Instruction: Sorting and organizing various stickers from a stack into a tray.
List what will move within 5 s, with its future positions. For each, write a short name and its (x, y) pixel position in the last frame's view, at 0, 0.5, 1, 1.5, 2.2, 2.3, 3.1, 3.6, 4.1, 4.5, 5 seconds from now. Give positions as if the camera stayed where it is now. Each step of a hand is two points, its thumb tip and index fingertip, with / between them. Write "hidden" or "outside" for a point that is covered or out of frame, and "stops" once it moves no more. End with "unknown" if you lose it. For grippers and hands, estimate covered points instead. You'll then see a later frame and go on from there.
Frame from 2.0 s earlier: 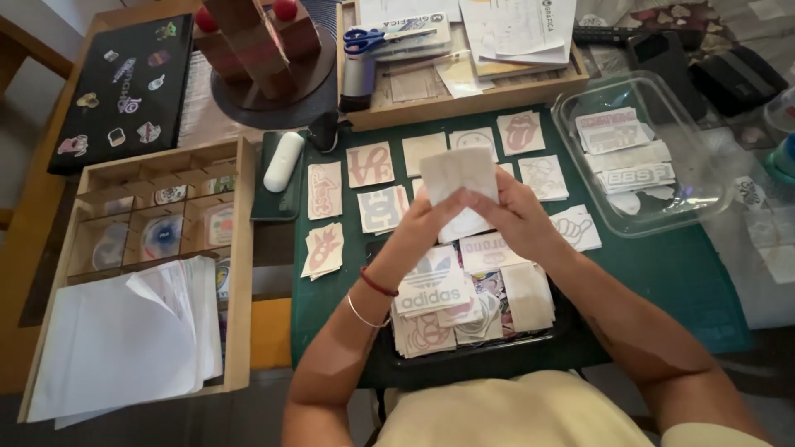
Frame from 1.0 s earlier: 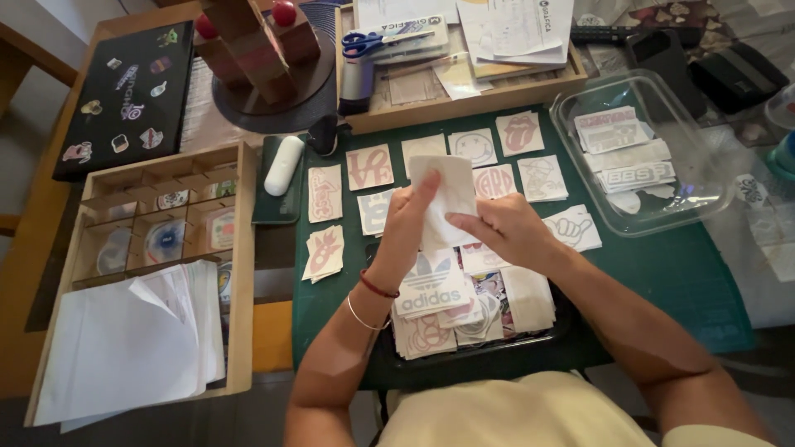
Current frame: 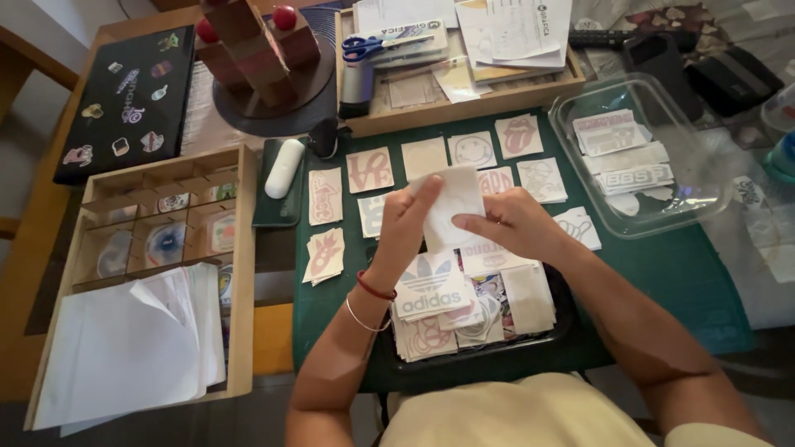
stack of white hand-outline stickers: (452, 207) (464, 216) (467, 214) (455, 209) (450, 190) (454, 186) (461, 164) (460, 163) (478, 177) stops
left hand: (440, 178)/(443, 222) (449, 185)/(454, 197) (457, 191)/(456, 190) (428, 174)/(442, 196) (433, 173)/(438, 183) (441, 178)/(443, 189) (468, 198)/(465, 219) (459, 197)/(454, 224) (473, 215)/(460, 237) (465, 192)/(469, 205) (454, 195)/(458, 202)
right hand: (459, 221)/(480, 234) (465, 205)/(497, 222) (466, 198)/(495, 216) (462, 218)/(481, 227) (471, 206)/(482, 223) (470, 203)/(482, 224) (473, 196)/(490, 216) (469, 202)/(484, 215) (488, 175)/(497, 195) (482, 172)/(493, 187) (500, 159)/(513, 181)

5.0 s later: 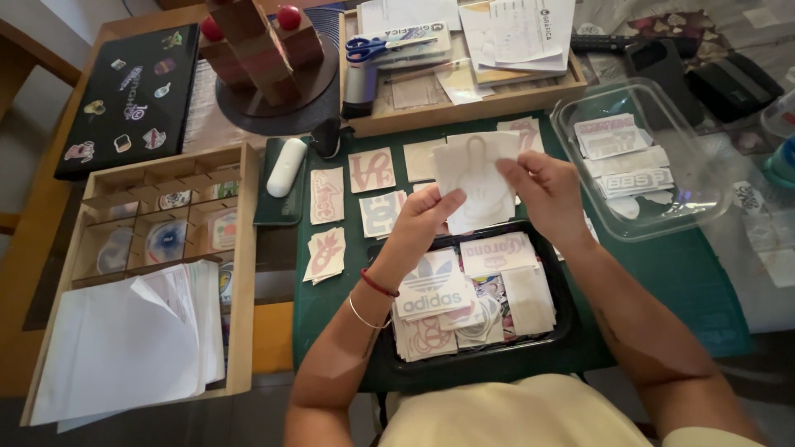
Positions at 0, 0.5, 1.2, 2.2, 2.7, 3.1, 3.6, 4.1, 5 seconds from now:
stack of white hand-outline stickers: (477, 183) (449, 173) (474, 188) (472, 180) (477, 186) (483, 196) (484, 202) (485, 209) (478, 214)
left hand: (456, 196)/(460, 204) (431, 185)/(440, 191) (465, 194)/(471, 189) (474, 191)/(489, 190) (476, 212)/(486, 214) (483, 216)/(492, 222) (475, 224)/(481, 232) (481, 230)/(483, 233) (475, 202)/(450, 227)
right hand: (503, 162)/(515, 184) (540, 132)/(538, 148) (495, 182)/(476, 182) (477, 191)/(476, 189) (485, 187)/(486, 207) (469, 192)/(483, 196) (484, 189)/(489, 189) (487, 181)/(493, 172) (479, 193)/(486, 186)

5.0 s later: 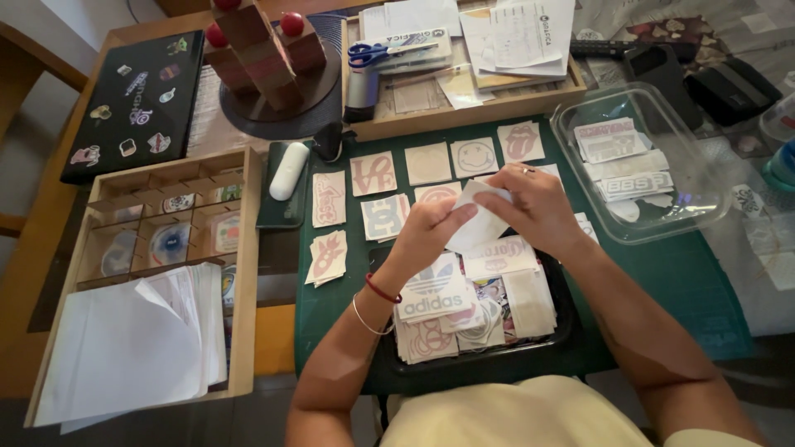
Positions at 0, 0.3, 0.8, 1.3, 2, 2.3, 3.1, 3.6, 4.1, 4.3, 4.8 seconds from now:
stack of white hand-outline stickers: (479, 217) (480, 220) (476, 222) (477, 222) (483, 226) (499, 215) (483, 163) (485, 177) (467, 186) (465, 183) (476, 188)
left hand: (476, 205)/(452, 230) (477, 208)/(462, 233) (474, 206)/(451, 229) (472, 202)/(452, 227) (480, 218)/(455, 233) (479, 222)/(458, 236) (463, 197)/(472, 188) (462, 197)/(475, 189) (464, 195)/(478, 186) (460, 191)/(477, 188) (469, 193)/(484, 196)
right hand: (481, 196)/(488, 190) (485, 189)/(486, 198) (479, 198)/(489, 199) (483, 195)/(500, 205) (485, 195)/(496, 202) (509, 179)/(514, 188) (482, 199)/(489, 199) (479, 199)/(509, 227) (471, 217)/(504, 235) (472, 210)/(497, 212) (486, 185)/(514, 200)

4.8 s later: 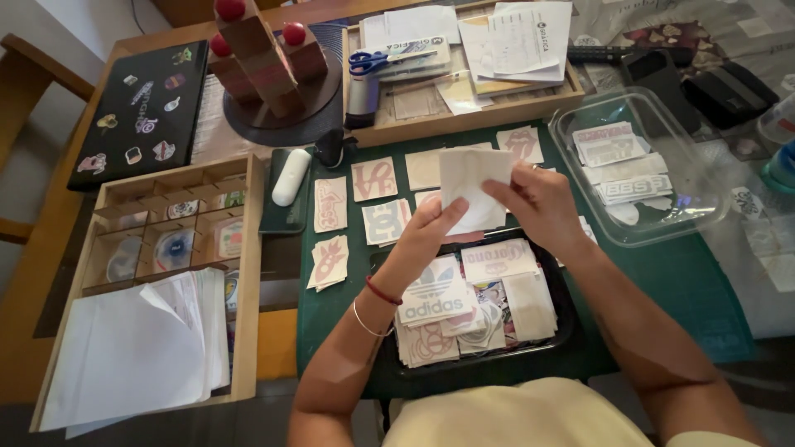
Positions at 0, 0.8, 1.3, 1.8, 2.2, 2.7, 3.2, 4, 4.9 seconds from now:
left hand: (467, 196)/(482, 199) (457, 189)/(472, 190) (458, 193)/(473, 193) (458, 191)/(471, 193) (460, 192)/(476, 192) (461, 193)/(476, 187) (465, 198)/(477, 192) (472, 217)/(481, 210) (458, 210)/(465, 203)
right hand: (484, 189)/(512, 203) (504, 171)/(524, 191) (501, 167)/(523, 174) (505, 166)/(518, 190) (504, 164)/(500, 178) (502, 162)/(499, 174) (506, 170)/(507, 185) (499, 170)/(497, 182) (514, 157)/(514, 175)

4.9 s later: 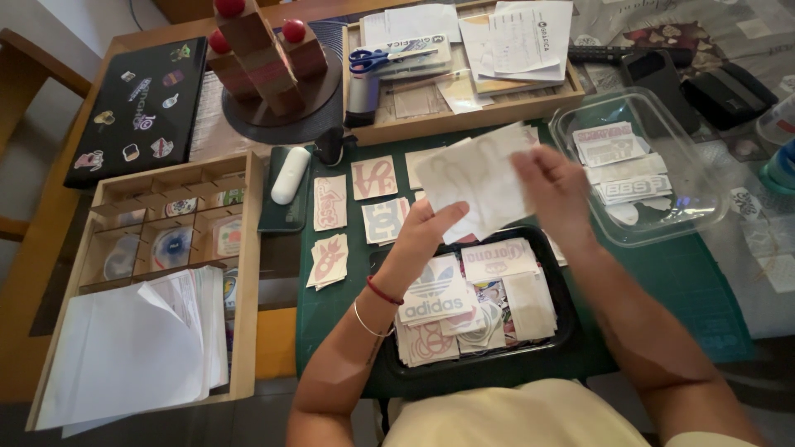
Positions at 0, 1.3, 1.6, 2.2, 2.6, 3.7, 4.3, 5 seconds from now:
stack of white hand-outline stickers: (475, 185) (465, 191) (466, 192) (458, 207) (458, 212) (471, 193) (485, 204) (486, 210)
left hand: (459, 210)/(466, 202) (464, 199)/(459, 171) (466, 193)/(477, 175) (461, 198)/(472, 196) (465, 200)/(476, 206) (471, 193)/(478, 197) (479, 220)/(479, 234) (478, 220)/(476, 227)
right hand: (516, 157)/(516, 175) (478, 192)/(476, 173) (476, 197)/(471, 180) (442, 260)/(442, 177) (448, 256)/(445, 177) (480, 202)/(518, 124) (487, 191)/(487, 207) (483, 195)/(494, 164)

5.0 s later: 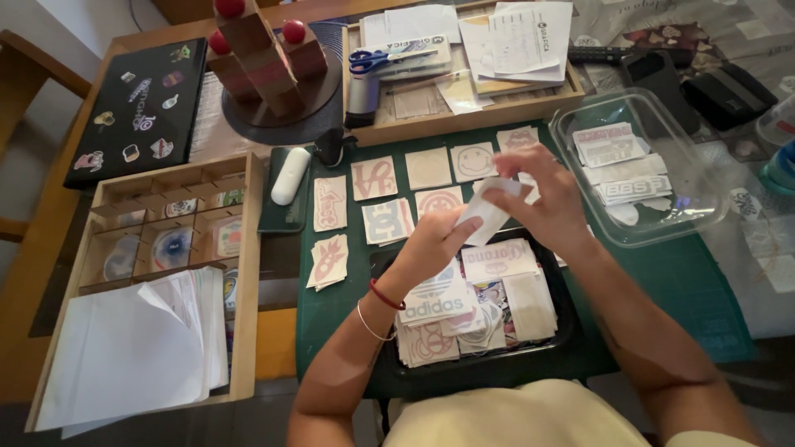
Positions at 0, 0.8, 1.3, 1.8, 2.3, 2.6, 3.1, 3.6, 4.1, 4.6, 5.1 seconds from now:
right hand: (484, 196)/(496, 165) (488, 193)/(502, 195) (500, 188)/(511, 185) (501, 188)/(511, 183) (484, 211)/(507, 197) (489, 201)/(510, 199) (475, 218)/(495, 175) (476, 217)/(494, 180) (484, 205)/(509, 193) (481, 213)/(508, 193) (483, 210)/(514, 198)

